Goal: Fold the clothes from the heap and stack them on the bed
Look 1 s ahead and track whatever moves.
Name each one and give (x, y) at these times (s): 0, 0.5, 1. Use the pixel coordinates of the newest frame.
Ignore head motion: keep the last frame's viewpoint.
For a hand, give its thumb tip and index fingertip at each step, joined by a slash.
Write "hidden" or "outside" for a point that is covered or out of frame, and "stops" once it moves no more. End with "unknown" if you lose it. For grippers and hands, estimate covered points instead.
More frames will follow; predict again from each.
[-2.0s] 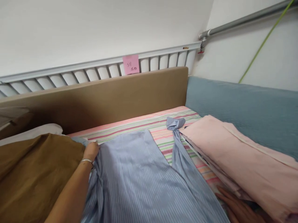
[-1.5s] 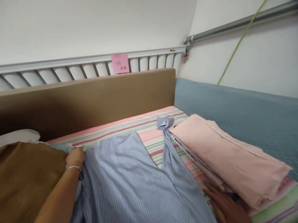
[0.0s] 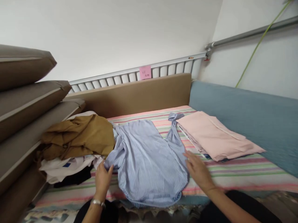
left hand: (112, 165)/(104, 160) (97, 161)/(97, 160) (133, 169)/(133, 160)
right hand: (186, 160)/(181, 153) (163, 173)/(159, 163) (163, 172)/(159, 162)

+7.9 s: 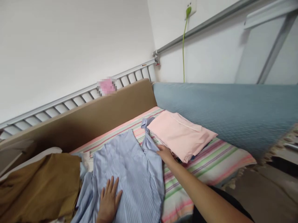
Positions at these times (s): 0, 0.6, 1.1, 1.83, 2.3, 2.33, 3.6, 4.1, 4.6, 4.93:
blue striped shirt: (128, 180) (135, 164) (133, 158) (127, 165) (128, 154) (128, 154) (130, 180) (122, 193) (121, 198) (117, 196)
left hand: (118, 191)/(117, 180) (134, 153)/(133, 147) (136, 134)/(135, 130) (108, 151)/(105, 149) unknown
right hand: (158, 151)/(155, 146) (164, 153)/(157, 151) (158, 156)/(154, 154) (157, 154)/(155, 154) (158, 153)/(154, 149) (158, 153)/(153, 149) (151, 160)/(155, 154) (144, 162)/(143, 163) (145, 173)/(150, 176) (156, 193)/(159, 192)

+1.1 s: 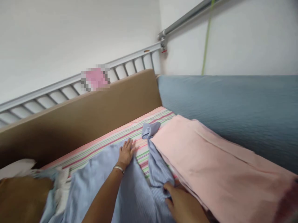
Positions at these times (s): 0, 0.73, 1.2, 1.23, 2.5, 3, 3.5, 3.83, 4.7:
blue striped shirt: (128, 195) (118, 203) (120, 192) (120, 192) outside outside outside outside outside
left hand: (135, 147)/(133, 141) (93, 172)/(89, 167) unknown
right hand: (170, 199)/(162, 189) (167, 193)/(163, 188) (171, 193)/(162, 180) (171, 194)/(161, 180) (160, 215)/(165, 194) outside outside outside outside

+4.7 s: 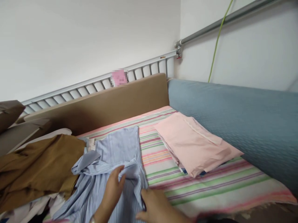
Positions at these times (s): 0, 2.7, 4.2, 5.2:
blue striped shirt: (112, 170) (122, 169) (113, 183) (111, 187)
left hand: (124, 173)/(124, 166) (131, 143)/(132, 140) (87, 159)/(85, 160) (68, 177)/(70, 172)
right hand: (139, 218)/(142, 202) (142, 202)/(142, 205) (136, 193)/(135, 197) (135, 197)/(135, 199)

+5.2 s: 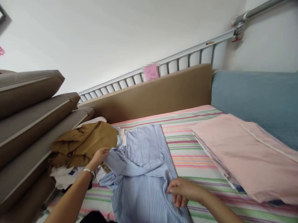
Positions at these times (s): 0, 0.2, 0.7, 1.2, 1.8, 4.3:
blue striped shirt: (143, 175) (144, 174) (146, 175) (146, 175) (144, 174) (152, 162)
left hand: (109, 155)/(110, 151) (106, 160)/(109, 156) (115, 146)/(117, 142) (104, 134)/(105, 129) (104, 159)/(107, 150) (149, 155)/(149, 147)

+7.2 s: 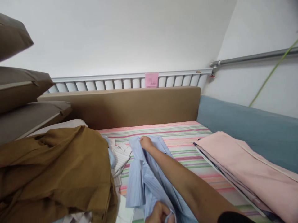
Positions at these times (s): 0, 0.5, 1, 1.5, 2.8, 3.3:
blue striped shirt: (151, 183) (154, 184) (162, 200) outside hidden hidden
right hand: (138, 142)/(140, 142) (142, 142)/(140, 139) (135, 181)/(128, 168) (138, 183)/(136, 182) (203, 139)/(201, 140) unknown

